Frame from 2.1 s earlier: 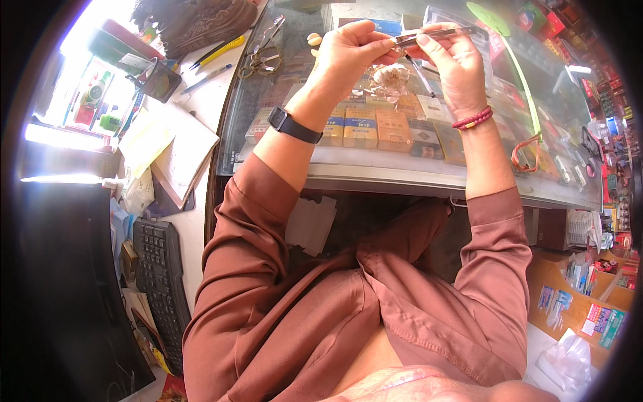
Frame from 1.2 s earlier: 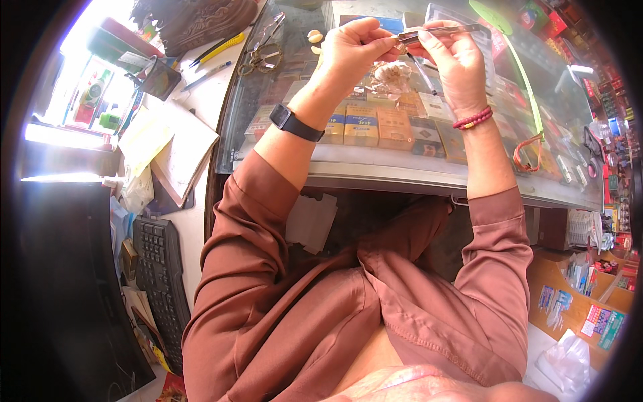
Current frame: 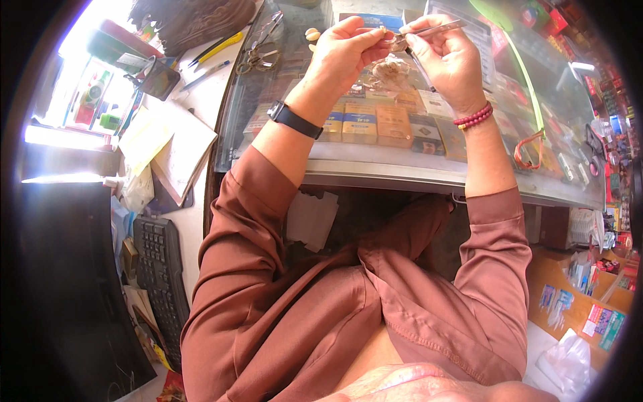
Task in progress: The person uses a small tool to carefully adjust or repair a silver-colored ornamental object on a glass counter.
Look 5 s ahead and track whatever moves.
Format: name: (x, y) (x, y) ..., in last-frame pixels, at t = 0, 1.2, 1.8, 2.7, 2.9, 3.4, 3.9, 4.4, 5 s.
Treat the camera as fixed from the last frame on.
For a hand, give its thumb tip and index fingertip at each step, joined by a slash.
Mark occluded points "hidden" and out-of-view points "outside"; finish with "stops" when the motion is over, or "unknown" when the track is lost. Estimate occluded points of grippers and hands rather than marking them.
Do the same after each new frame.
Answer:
small metal knife: (434, 30) (443, 29) (411, 25) (389, 56) (386, 55) (409, 32) (444, 30) (424, 26) (456, 33)
garlic bulb: (390, 70) (397, 44) (400, 47) hidden hidden (392, 48) (409, 43) stops
garlic clove: (389, 35) hidden hidden (323, 43) (323, 43) (323, 43) (323, 43) (323, 43) hidden
left hand: (379, 28)/(378, 28) (391, 58)/(381, 48) (383, 36)/(386, 34) (398, 40)/(407, 56) (395, 36)/(405, 59) (391, 32)/(399, 52) (408, 64)/(390, 60) (402, 47)/(400, 48) (384, 36)/(380, 37)
right hand: (411, 39)/(411, 29) (428, 31)/(428, 29) (413, 41)/(408, 30) (381, 64)/(388, 49) (383, 60)/(389, 49) (399, 39)/(400, 40) (423, 30)/(413, 31) (409, 30)/(397, 31) (451, 18)/(428, 33)

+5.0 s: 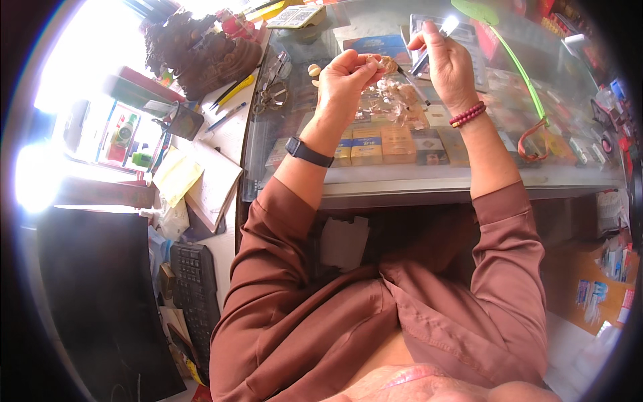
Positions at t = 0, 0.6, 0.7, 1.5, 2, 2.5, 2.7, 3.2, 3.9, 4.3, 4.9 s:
small metal knife: (434, 44) (414, 49) (414, 51) (415, 54) (411, 61) (414, 60) (414, 49) (413, 51) (415, 52) (417, 51) (424, 46)
left hand: (374, 62)/(370, 64) (378, 63)/(375, 64) (377, 63)/(374, 64) (377, 67)/(375, 63) (373, 67)/(367, 66) (359, 58)/(353, 56) (371, 62)/(364, 54) (377, 65)/(369, 65) (382, 69)/(373, 66) (382, 69)/(369, 66) (378, 66)/(371, 60)
right hand: (423, 31)/(411, 50) (399, 55)/(395, 48) (398, 59)/(394, 52) (401, 59)/(392, 53) (395, 65)/(393, 60) (394, 67)/(391, 65) (404, 48)/(397, 47) (404, 47)/(395, 50) (409, 49)/(399, 53) (406, 49)/(398, 53) (413, 43)/(404, 45)

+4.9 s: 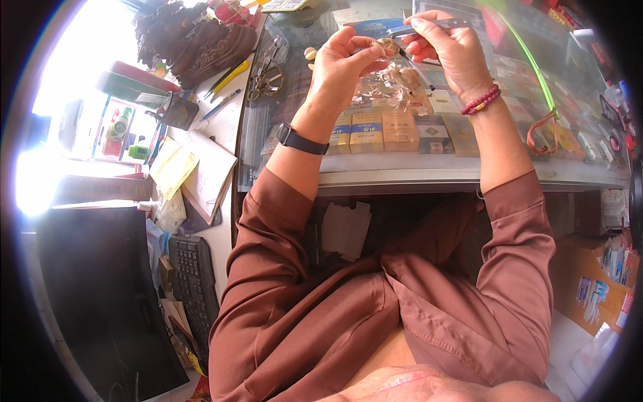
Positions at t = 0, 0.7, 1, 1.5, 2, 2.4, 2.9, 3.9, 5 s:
small metal knife: (428, 27) (418, 35) (416, 39) (417, 42) (415, 47) (418, 31) (420, 34) stops
left hand: (378, 48)/(370, 41) (378, 49)/(373, 46) (379, 52)/(374, 55) (377, 52)/(377, 55) (366, 44)/(361, 48) (377, 48)/(363, 52) (379, 51)/(374, 50) (360, 38)/(360, 37) (365, 46)/(365, 38)
right hand: (416, 23)/(406, 25) (404, 43)/(394, 35) (402, 48)/(392, 40) (396, 49)/(393, 45) (395, 58)/(390, 55) (405, 32)/(400, 32) (405, 33)/(399, 36) (410, 30)/(407, 32) (397, 39)/(395, 37)

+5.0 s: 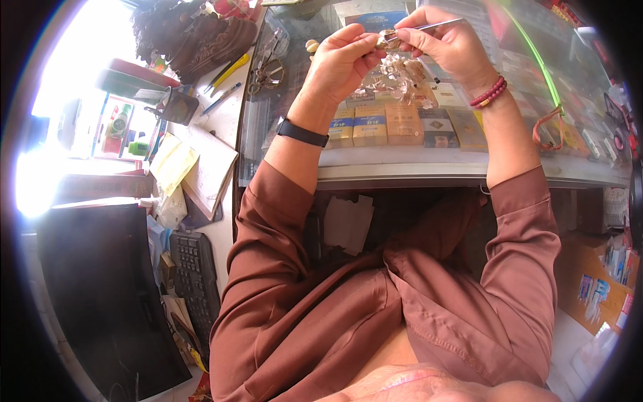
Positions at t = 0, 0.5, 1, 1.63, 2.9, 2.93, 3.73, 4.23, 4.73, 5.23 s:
garlic clove: (381, 38) (368, 33) (374, 33) (380, 35) (385, 35) (385, 35) (386, 36) (383, 35) (376, 30) (383, 32)
left hand: (368, 38)/(368, 30) (356, 32)/(357, 31) (361, 33)/(362, 31) (368, 34)/(370, 35) (370, 38)/(376, 32) (370, 38)/(376, 32) (374, 40)/(380, 35) (375, 37)/(379, 36) (364, 30)/(365, 30) (369, 32)/(367, 33)
right hand: (401, 31)/(398, 28) (395, 47)/(392, 44) (401, 29)/(398, 21) (394, 33)/(392, 26) (406, 26)/(403, 20) (407, 26)/(403, 20) (405, 29)/(401, 25) (402, 32)/(401, 30) (396, 38)/(394, 34) (401, 28)/(398, 22)

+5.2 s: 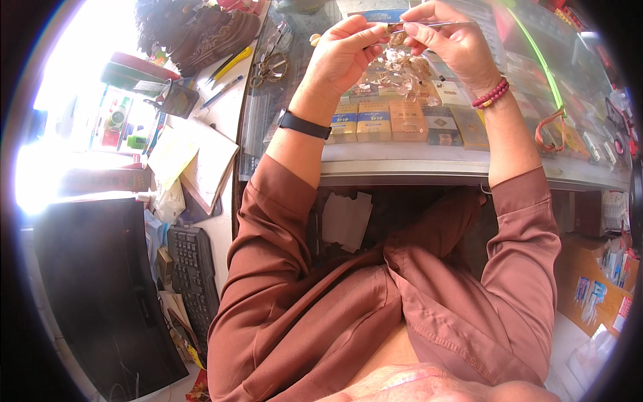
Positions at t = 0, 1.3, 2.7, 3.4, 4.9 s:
small metal knife: (436, 25) (441, 18) (423, 52) (423, 47) (414, 50)
left hand: (377, 28)/(375, 28) (376, 24)/(373, 29) (387, 26)/(379, 25) (397, 33)/(391, 39) (391, 31)/(385, 33)
right hand: (410, 25)/(406, 18) (413, 21)/(409, 36) (401, 46)/(407, 44) (405, 42)/(408, 40) (404, 49)/(398, 35)

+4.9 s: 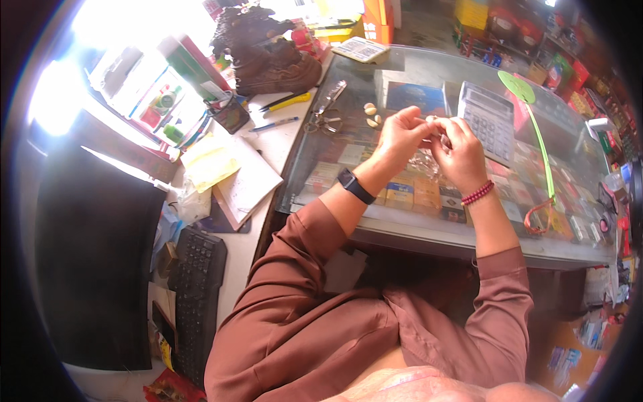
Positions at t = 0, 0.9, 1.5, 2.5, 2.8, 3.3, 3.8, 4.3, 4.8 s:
small metal knife: (446, 141) (464, 105) (464, 116) (461, 119) (467, 120) (456, 122) (468, 116) (447, 131) (465, 122)
garlic clove: (433, 121) (438, 121) (431, 118) (431, 121) (430, 120) (432, 123) (410, 122) (389, 122) (371, 122)
left hand: (433, 121)/(427, 121) (429, 116)/(429, 114) (432, 119)/(428, 113) (435, 122)/(433, 108) (434, 121)/(431, 117) (434, 127)/(429, 112) (396, 106)/(378, 84) (385, 108)/(375, 94) (438, 135)/(432, 126)
right hand: (439, 138)/(438, 126) (447, 112)/(447, 117) (440, 119)/(439, 114) (435, 123)/(439, 121) (440, 120)/(442, 120) (435, 121)/(439, 121) (449, 116)/(453, 119) (442, 150)/(450, 145) (443, 125)/(444, 128)

